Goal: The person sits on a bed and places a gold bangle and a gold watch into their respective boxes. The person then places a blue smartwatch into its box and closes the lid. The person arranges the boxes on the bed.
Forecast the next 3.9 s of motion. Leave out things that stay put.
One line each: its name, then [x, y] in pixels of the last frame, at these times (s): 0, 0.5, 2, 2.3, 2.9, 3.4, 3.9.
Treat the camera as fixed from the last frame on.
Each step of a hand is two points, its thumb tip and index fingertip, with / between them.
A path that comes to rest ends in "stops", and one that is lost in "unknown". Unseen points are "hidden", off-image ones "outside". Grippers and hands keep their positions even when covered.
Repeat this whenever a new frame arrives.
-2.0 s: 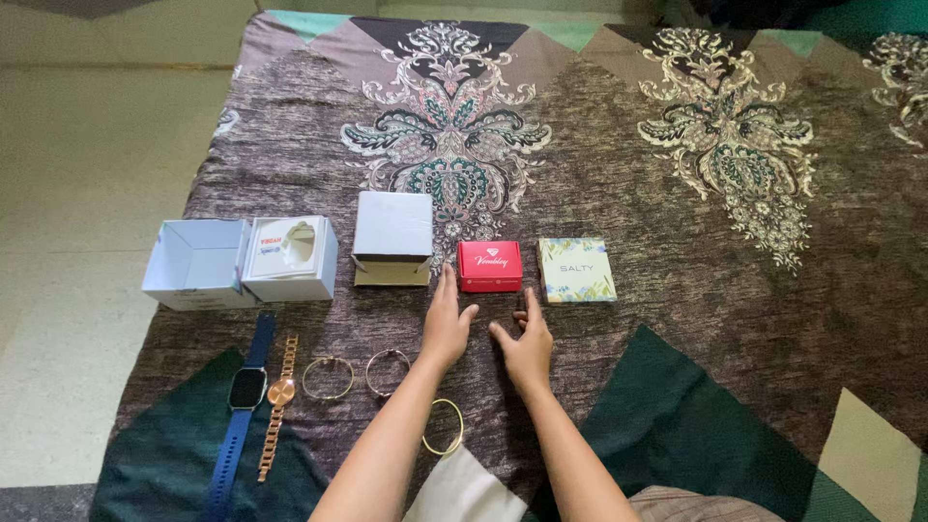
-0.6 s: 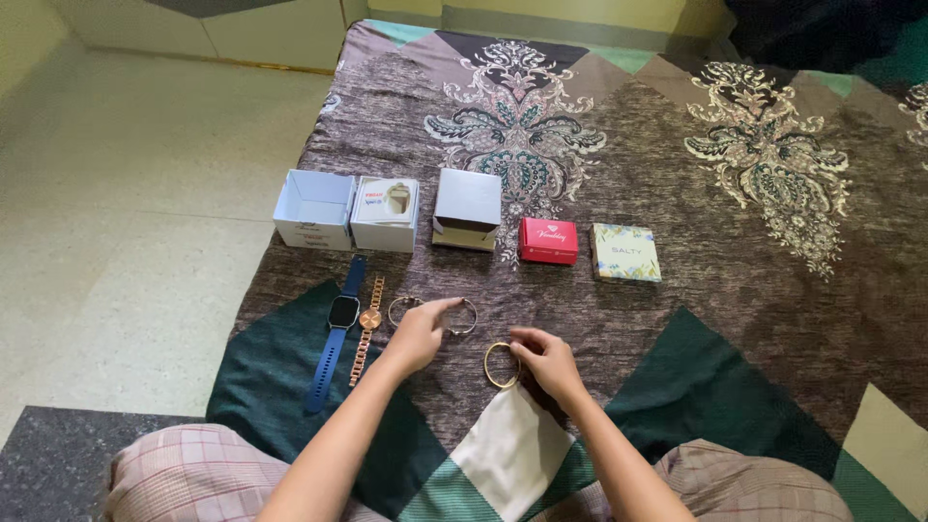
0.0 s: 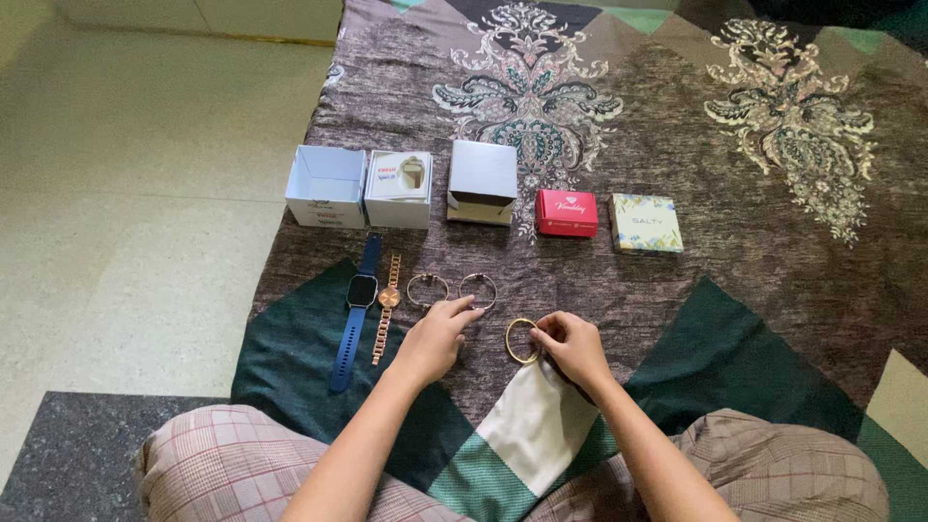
thin silver-toned bangle: [477, 293] [477, 293] [489, 315] [511, 331] [516, 322] [514, 327] [508, 326]
left hand: [458, 342]/[478, 310] [462, 343]/[486, 322] [491, 333]/[485, 326] [506, 335]/[506, 326] [506, 345]/[513, 337] [499, 344]/[506, 338] [512, 332]/[510, 328]
right hand: [534, 332]/[541, 327] [534, 336]/[543, 325] [546, 332]/[541, 314] [535, 336]/[528, 318] [539, 330]/[526, 323] [538, 327]/[532, 320] [509, 345]/[510, 332]

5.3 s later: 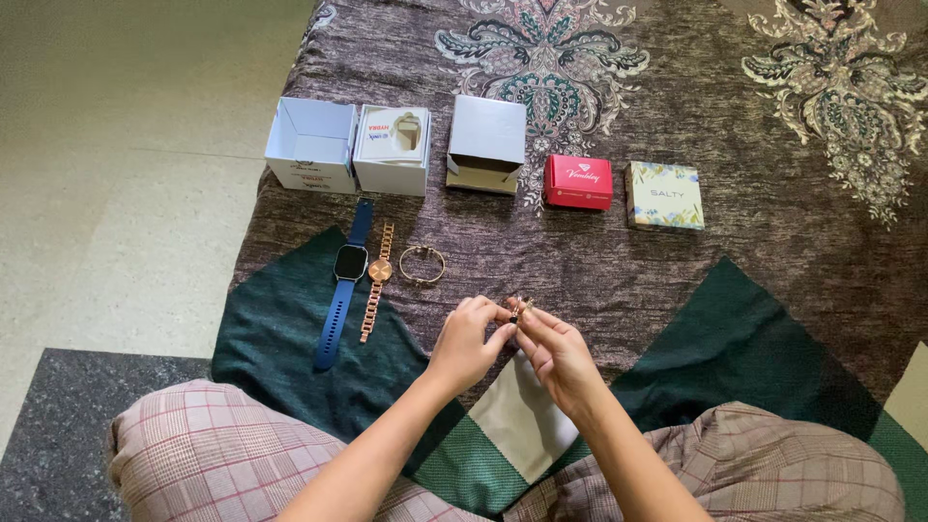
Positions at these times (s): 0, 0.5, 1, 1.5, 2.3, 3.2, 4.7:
plain gold bangle: [525, 315] [538, 310] [543, 313] [547, 314] [542, 314] stops
thin silver-toned bangle: [515, 312] [528, 311] [532, 316] [535, 316] [530, 317] [532, 310] [538, 308]
gold bangle with dark motifs: [422, 264] [422, 264] [425, 266] [445, 267] [450, 277] [515, 300] [536, 307]
left hand: [511, 328]/[507, 319] [475, 300]/[471, 287] [427, 284]/[414, 257] [433, 277]/[409, 256] [432, 270]/[424, 274] [503, 312]/[504, 301] [475, 220]/[475, 191]
right hand: [533, 315]/[517, 306] [539, 311]/[526, 304] [546, 307]/[531, 299] [548, 305]/[532, 301] [540, 313]/[527, 308] [544, 304]/[531, 299] [555, 302]/[541, 303]

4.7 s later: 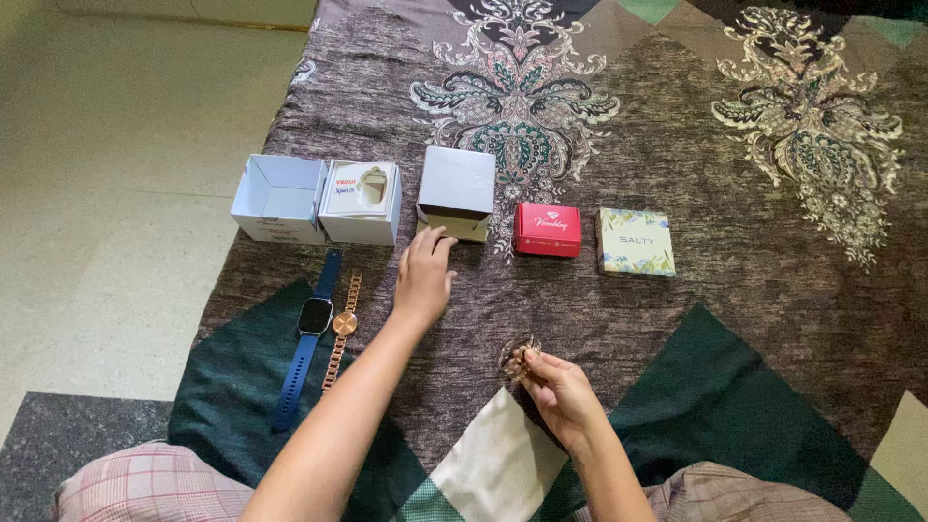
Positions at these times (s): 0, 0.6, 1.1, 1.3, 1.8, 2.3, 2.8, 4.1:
plain gold bangle: [522, 360] [534, 364] [536, 358] [551, 359] [576, 347] [520, 292] [475, 295] hidden
plain white cardboard box with flap: [455, 188] [450, 241] [447, 280] [452, 282] [445, 292] [452, 301] [443, 296] [442, 297]
left hand: [452, 270]/[451, 241] [446, 313]/[454, 303] [461, 326]/[464, 289] [459, 327]/[432, 256] [460, 319]/[415, 272] [465, 322]/[412, 298] [458, 316]/[410, 300] [458, 315]/[410, 301]
right hand: [533, 355]/[520, 356] [551, 360]/[545, 366] [554, 367]/[554, 361] [559, 366]/[569, 350] [583, 356]/[597, 342] [541, 301]/[545, 283] [481, 292]/[493, 277] [475, 298]/[488, 296]

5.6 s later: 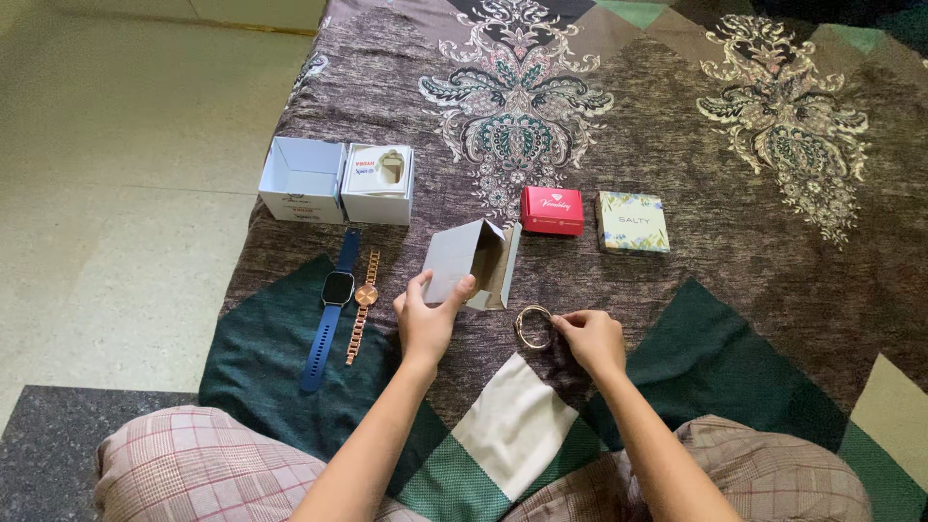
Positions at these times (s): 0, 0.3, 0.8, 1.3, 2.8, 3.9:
gold bangle with dark motifs: [535, 328] [535, 327] [541, 328] [539, 328] [485, 263] hidden
right hand: [555, 319]/[567, 320] [551, 323]/[560, 323] [556, 322]/[561, 313] [561, 297]/[559, 293] [488, 256]/[495, 254] [504, 262]/[515, 260]

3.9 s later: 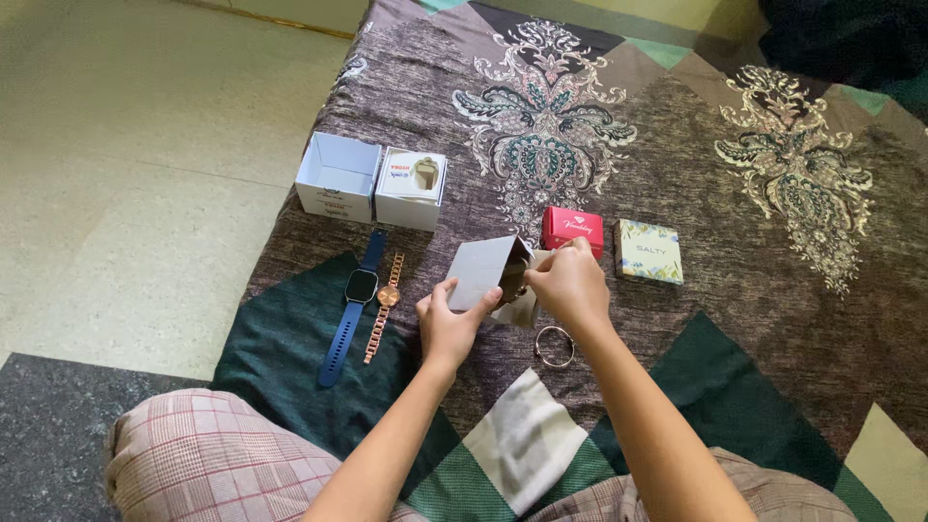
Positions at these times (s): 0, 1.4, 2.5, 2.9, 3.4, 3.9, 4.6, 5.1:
thin silver-toned bangle: [554, 347] [554, 347] [557, 350] [561, 346] [563, 349] [573, 302] [527, 278] [515, 273]
right hand: [531, 277]/[540, 276] [581, 310]/[584, 303] [576, 347]/[579, 346] [581, 344]/[582, 340] [582, 343]/[584, 344] [597, 303]/[595, 304] [546, 265]/[547, 267] [513, 271]/[522, 267]

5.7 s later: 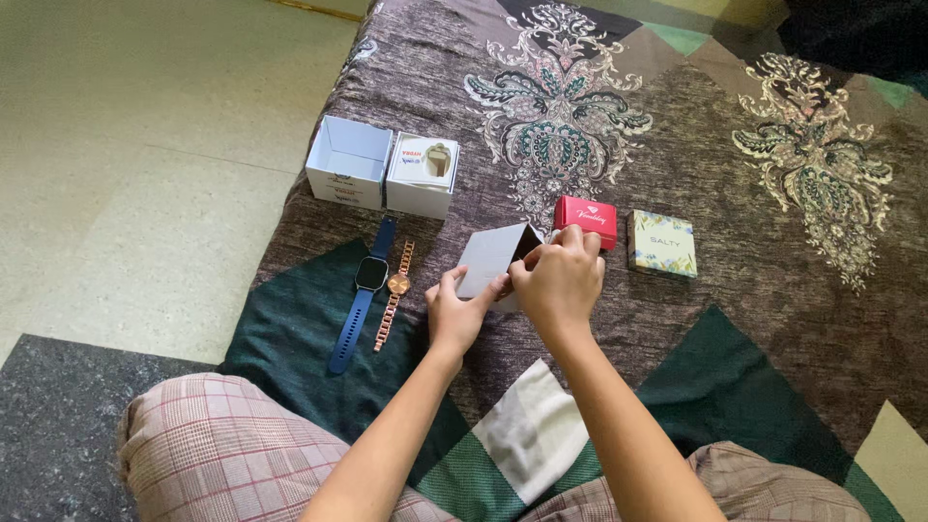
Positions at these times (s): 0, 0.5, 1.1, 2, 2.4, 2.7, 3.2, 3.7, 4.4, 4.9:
plain white cardboard box with flap: [499, 262] [500, 265] [504, 269] [503, 270] [506, 272] [508, 268] [515, 266] [508, 263] [510, 263] [529, 286]
left hand: [506, 281]/[462, 268] [508, 284]/[463, 269] [514, 287]/[464, 269] [515, 291]/[464, 270] [510, 286]/[464, 270] [502, 281]/[463, 272] [496, 276]/[478, 280] [486, 268]/[491, 294] [484, 266]/[466, 274] [403, 280]/[395, 290]
right hand: [520, 265]/[529, 265] [525, 265]/[536, 266] [519, 288]/[539, 286] [534, 272]/[545, 269] [555, 280]/[566, 256] [563, 277]/[583, 250] [566, 262]/[568, 250] [553, 258]/[548, 251] [569, 234]/[551, 241] [593, 288]/[583, 292]

